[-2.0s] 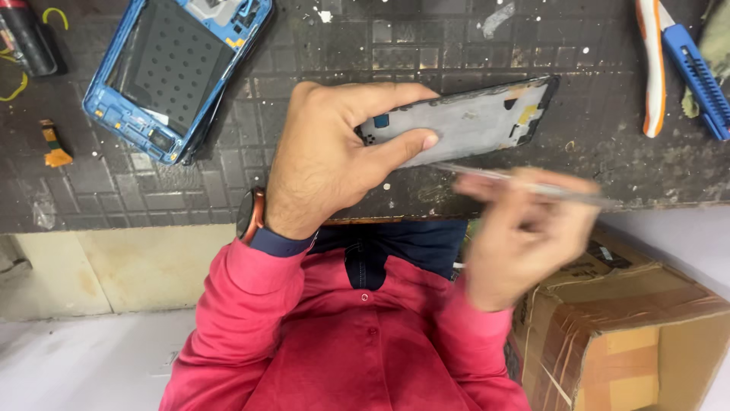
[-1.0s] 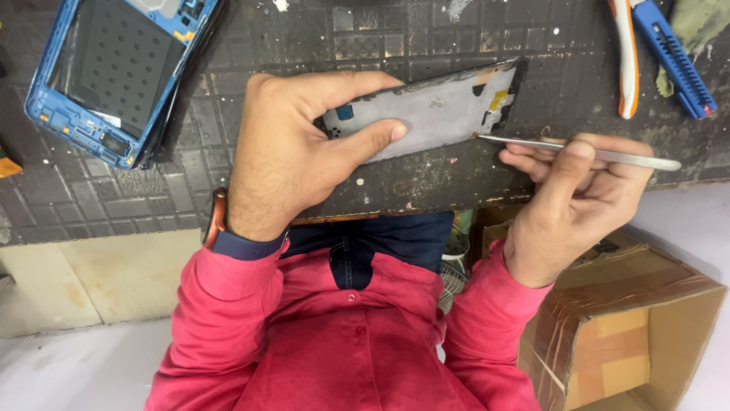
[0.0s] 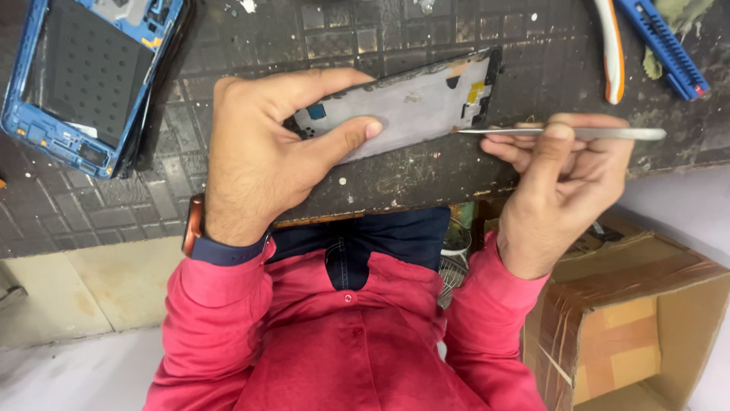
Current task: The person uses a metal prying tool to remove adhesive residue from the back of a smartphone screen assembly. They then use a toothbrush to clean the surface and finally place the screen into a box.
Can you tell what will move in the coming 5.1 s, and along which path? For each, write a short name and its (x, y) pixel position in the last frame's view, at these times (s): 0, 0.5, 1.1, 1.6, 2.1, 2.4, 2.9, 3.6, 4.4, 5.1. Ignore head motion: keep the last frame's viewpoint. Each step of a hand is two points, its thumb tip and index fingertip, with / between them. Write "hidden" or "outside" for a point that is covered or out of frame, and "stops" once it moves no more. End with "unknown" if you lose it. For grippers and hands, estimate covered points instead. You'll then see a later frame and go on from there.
metal tweezers: (561, 132) (518, 148) (578, 148) (582, 141) (577, 151) (561, 143) (571, 146) (584, 145) (567, 149) (543, 143)
right hand: (560, 122)/(560, 124) (539, 125)/(540, 130) (577, 135)/(576, 139) (584, 127)/(580, 135) (574, 130)/(576, 129) (561, 132)/(566, 129) (565, 133)/(571, 128) (574, 129)/(577, 130) (561, 135)/(565, 133) (536, 135)/(539, 137)

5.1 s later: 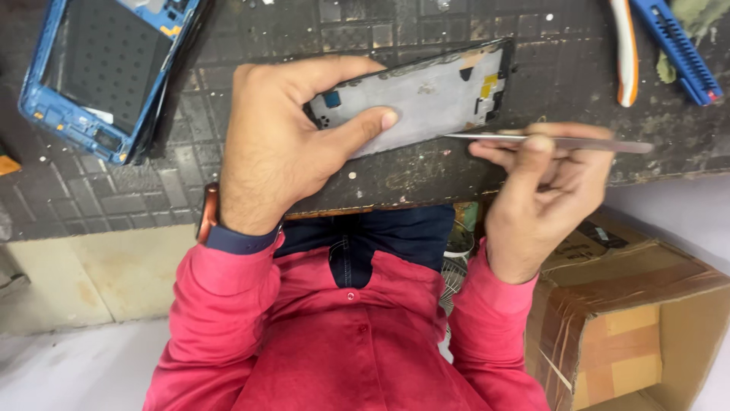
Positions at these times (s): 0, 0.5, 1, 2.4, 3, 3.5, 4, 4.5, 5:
smartphone screen assembly: (411, 100) (402, 104) (407, 107) (403, 102) (443, 127) (442, 174) (411, 155) (420, 138) (418, 112)
metal tweezers: (547, 142) (531, 147) (546, 149) (544, 178) (579, 211) (654, 182) (548, 146) (613, 125) (625, 166)
left hand: (384, 116)/(368, 74) (385, 113)/(369, 67) (383, 120)/(367, 77) (372, 119)/(357, 77) (420, 220)/(377, 170) (306, 196)/(192, 140) (375, 169)/(328, 104) (391, 154)/(366, 118) (390, 131)/(363, 84)
right hand: (540, 134)/(543, 136) (520, 129)/(521, 137) (525, 130)/(526, 133) (568, 180)/(542, 175) (450, 198)/(515, 232) (513, 158)/(587, 197) (455, 117)/(517, 171) (542, 81)/(579, 121) (635, 171)/(630, 153)

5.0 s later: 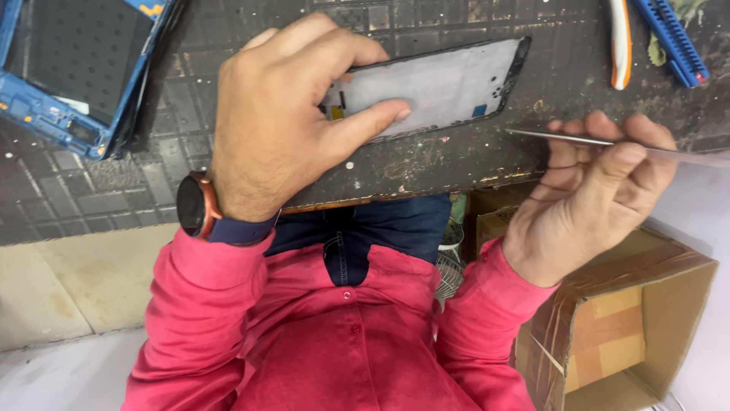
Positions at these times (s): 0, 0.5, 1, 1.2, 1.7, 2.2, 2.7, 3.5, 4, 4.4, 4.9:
smartphone screen assembly: (424, 90) (424, 82) (421, 83) (423, 82) (415, 85) (418, 83) (418, 83) (416, 82) (418, 87) (408, 86) (421, 81)
metal tweezers: (622, 146) (587, 133) (482, 140) (511, 134) (439, 155) (461, 153) (432, 154) (467, 151) (416, 160) (406, 159) (458, 132)
left hand: (394, 111)/(368, 60) (391, 106)/(364, 67) (393, 105)/(371, 48) (393, 104)/(375, 49) (391, 106)/(369, 49) (390, 106)/(367, 50) (392, 104)/(366, 52) (394, 98)/(365, 44) (391, 104)/(362, 53) (377, 108)/(357, 58) (381, 110)/(354, 68)
right hand: (632, 150)/(626, 133) (594, 131)/(599, 126) (505, 117)/(509, 120) (512, 116)/(519, 119) (456, 122)/(462, 131) (465, 150)/(471, 151) (446, 144)/(455, 142) (449, 135)/(455, 140) (418, 144)/(430, 144) (387, 153)/(416, 143) (432, 128)/(455, 117)

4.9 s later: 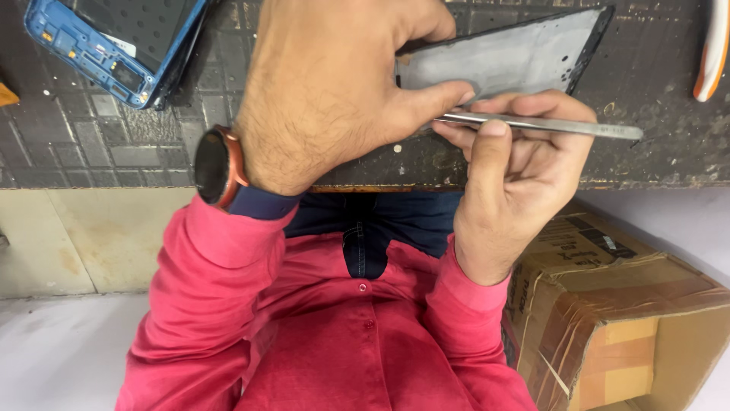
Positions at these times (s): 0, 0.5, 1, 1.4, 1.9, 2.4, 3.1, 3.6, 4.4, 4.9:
smartphone screen assembly: (500, 64) (493, 62) (401, 25) (397, 28) (400, 28) (419, 42) (485, 92) (501, 79) (498, 70) (503, 66)
metal tweezers: (534, 123) (579, 140) (580, 179) (586, 91) (592, 90) (599, 42) (551, 13) stops
blue utility knife: outside outside outside outside outside outside outside (559, 113) (569, 85) (563, 90)
left hand: (448, 92)/(428, 42) (462, 94)/(440, 57) (423, 50)/(369, 53) (416, 50)/(369, 41) (420, 46)/(373, 33) (427, 65)/(394, 59) (475, 108)/(480, 43) (436, 101)/(474, 27) (439, 95)/(446, 35) (447, 92)/(444, 43)
right hand: (496, 119)/(525, 109) (556, 147)/(567, 129) (506, 172)/(532, 155) (506, 111)/(522, 106) (509, 115)/(524, 108) (539, 114)/(560, 77) (712, 29)/outside (458, 154)/(445, 151) (419, 128)/(411, 123) (420, 138)/(406, 130)

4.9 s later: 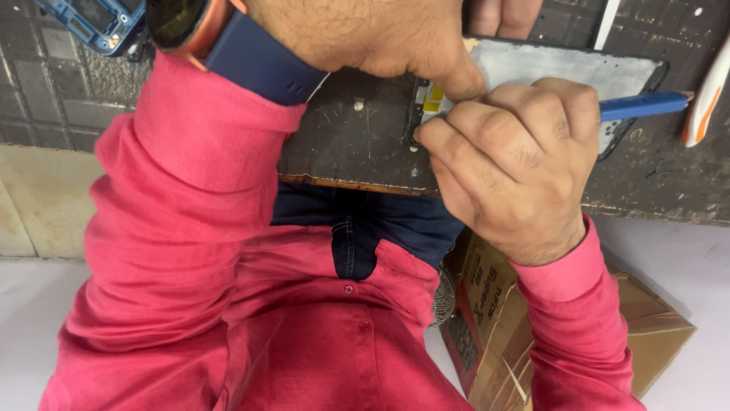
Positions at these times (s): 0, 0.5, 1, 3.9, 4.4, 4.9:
smartphone screen assembly: (540, 75) (545, 59) (545, 66) (525, 99) stops
blue utility knife: (610, 110) (615, 83) (613, 99) outside (725, 134) (729, 126)
left hand: (475, 93)/(481, 40) (468, 93)/(481, 49) (470, 84)/(492, 47) (487, 37)/(454, 27) unknown
right hand: (440, 139)/(429, 127) (449, 137)/(433, 131) (457, 139)/(438, 132) outside outside/(725, 203) outside

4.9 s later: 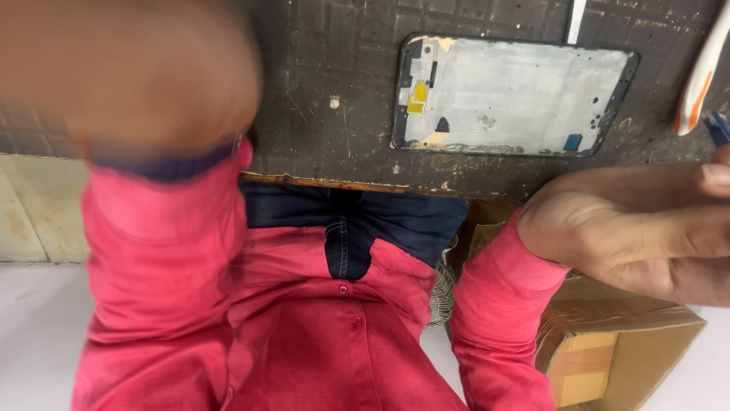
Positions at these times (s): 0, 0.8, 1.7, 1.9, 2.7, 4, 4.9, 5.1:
smartphone screen assembly: (513, 96) (513, 96) (484, 94) (501, 74) (514, 67) (519, 54) (498, 62) (494, 64)
blue utility knife: (717, 129) hidden (681, 56) (597, 98) (578, 99) (585, 82) (591, 65) (615, 70)
left hand: (304, 48)/(314, 8) (375, 177)/(395, 36) (411, 107)/(420, 35) (420, 102)/(420, 37) (418, 99)/(422, 36) (414, 89)/(393, 51) unknown
right hand: outside/(725, 210) (680, 142)/(651, 113) (463, 108)/(487, 103) (407, 139)/(417, 138) (419, 145)/(405, 147) (434, 144)/(418, 145) (444, 142)/(434, 148) (439, 119)/(448, 128)

